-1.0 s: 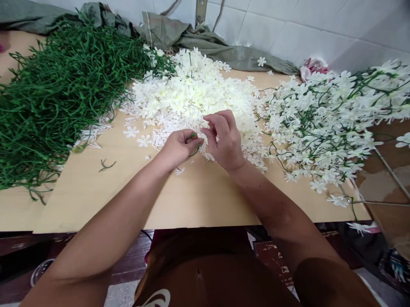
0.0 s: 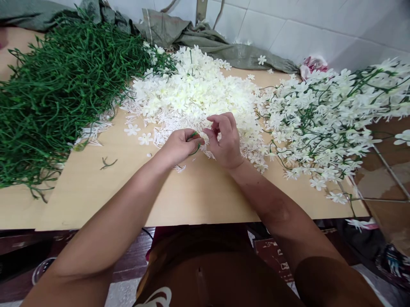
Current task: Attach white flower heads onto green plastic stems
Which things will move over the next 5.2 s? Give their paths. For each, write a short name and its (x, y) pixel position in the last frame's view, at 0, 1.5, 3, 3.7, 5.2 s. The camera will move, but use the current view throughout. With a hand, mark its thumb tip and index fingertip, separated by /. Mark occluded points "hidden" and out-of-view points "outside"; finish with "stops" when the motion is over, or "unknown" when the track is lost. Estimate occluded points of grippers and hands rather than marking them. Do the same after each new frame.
green plastic stem: (194, 139) (196, 133) (187, 130) (189, 131) (190, 133)
white flower head: (204, 138) (207, 130) (202, 131) (203, 130) (205, 132)
left hand: (203, 143)/(197, 146) (210, 140)/(202, 135) (204, 133)/(190, 134) (208, 134)/(198, 130) (207, 133)/(197, 133)
right hand: (207, 127)/(204, 120) (205, 124)/(213, 123) (201, 130)/(206, 133) (200, 131)/(206, 134) (194, 132)/(207, 142)

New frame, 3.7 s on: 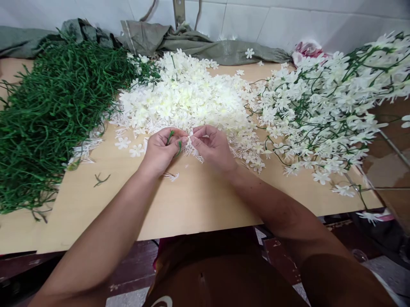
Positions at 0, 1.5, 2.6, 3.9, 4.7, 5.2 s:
green plastic stem: (176, 140) (176, 142) (184, 155) stops
left hand: (195, 141)/(185, 138) (194, 140)/(184, 140) (197, 139)/(181, 154) (195, 141)/(180, 156) (197, 142)/(182, 156) (192, 138)/(180, 154)
right hand: (185, 139)/(194, 141) (178, 142)/(196, 149) (186, 135)/(201, 149) (187, 143)/(194, 153) (181, 150)/(197, 155) (183, 146)/(195, 150)

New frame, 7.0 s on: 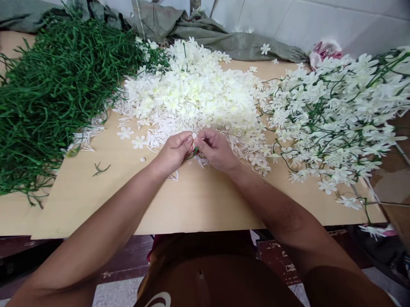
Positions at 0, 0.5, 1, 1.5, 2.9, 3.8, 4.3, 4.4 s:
green plastic stem: (194, 151) (193, 150) (194, 153) (194, 152) (207, 129) (157, 131) (168, 141) (173, 142)
white flower head: (195, 136) (196, 136) (197, 136) (195, 139) (200, 160) (178, 139) (183, 158) (188, 160)
left hand: (203, 137)/(186, 150) (204, 133)/(187, 150) (204, 135)/(188, 150) (205, 134)/(187, 150) (206, 137)/(202, 137) (156, 97)/(154, 118) (183, 127)/(183, 123) (189, 130)/(190, 125)
right hand: (186, 142)/(198, 147) (195, 134)/(198, 146) (191, 142)/(196, 148) (185, 143)/(200, 149) (212, 108)/(218, 130) (212, 146)/(210, 149) (210, 121)/(207, 125) (208, 123)/(208, 124)

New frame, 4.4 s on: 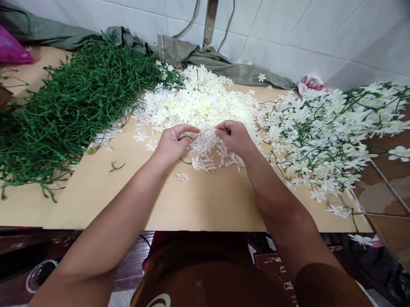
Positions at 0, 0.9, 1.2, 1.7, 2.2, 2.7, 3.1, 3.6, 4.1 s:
green plastic stem: (184, 147) (192, 150) (194, 151) (190, 150) (191, 151) (191, 151) (194, 154) (193, 155) (192, 158)
white flower head: (196, 163) (205, 166) (204, 167) (200, 166) (202, 168) (201, 168) (210, 164) (207, 170) (205, 172)
white flower head: (213, 130) (207, 140) (207, 141) (207, 141) (207, 140) (206, 140) (209, 142) (207, 141) (204, 145)
left hand: (199, 137)/(200, 133) (201, 142)/(199, 140) (203, 143)/(202, 142) (205, 141)/(202, 140) (204, 143)/(201, 141) (205, 145)/(201, 142) (204, 140)/(197, 148) (207, 140)/(194, 153) (210, 141)/(192, 153)
right hand: (214, 133)/(214, 134) (209, 141)/(214, 139) (207, 143)/(213, 141) (206, 142)/(214, 140) (207, 141)/(214, 139) (204, 142)/(210, 149) (206, 140)/(214, 149) (208, 140)/(215, 149) (200, 145)/(208, 153)

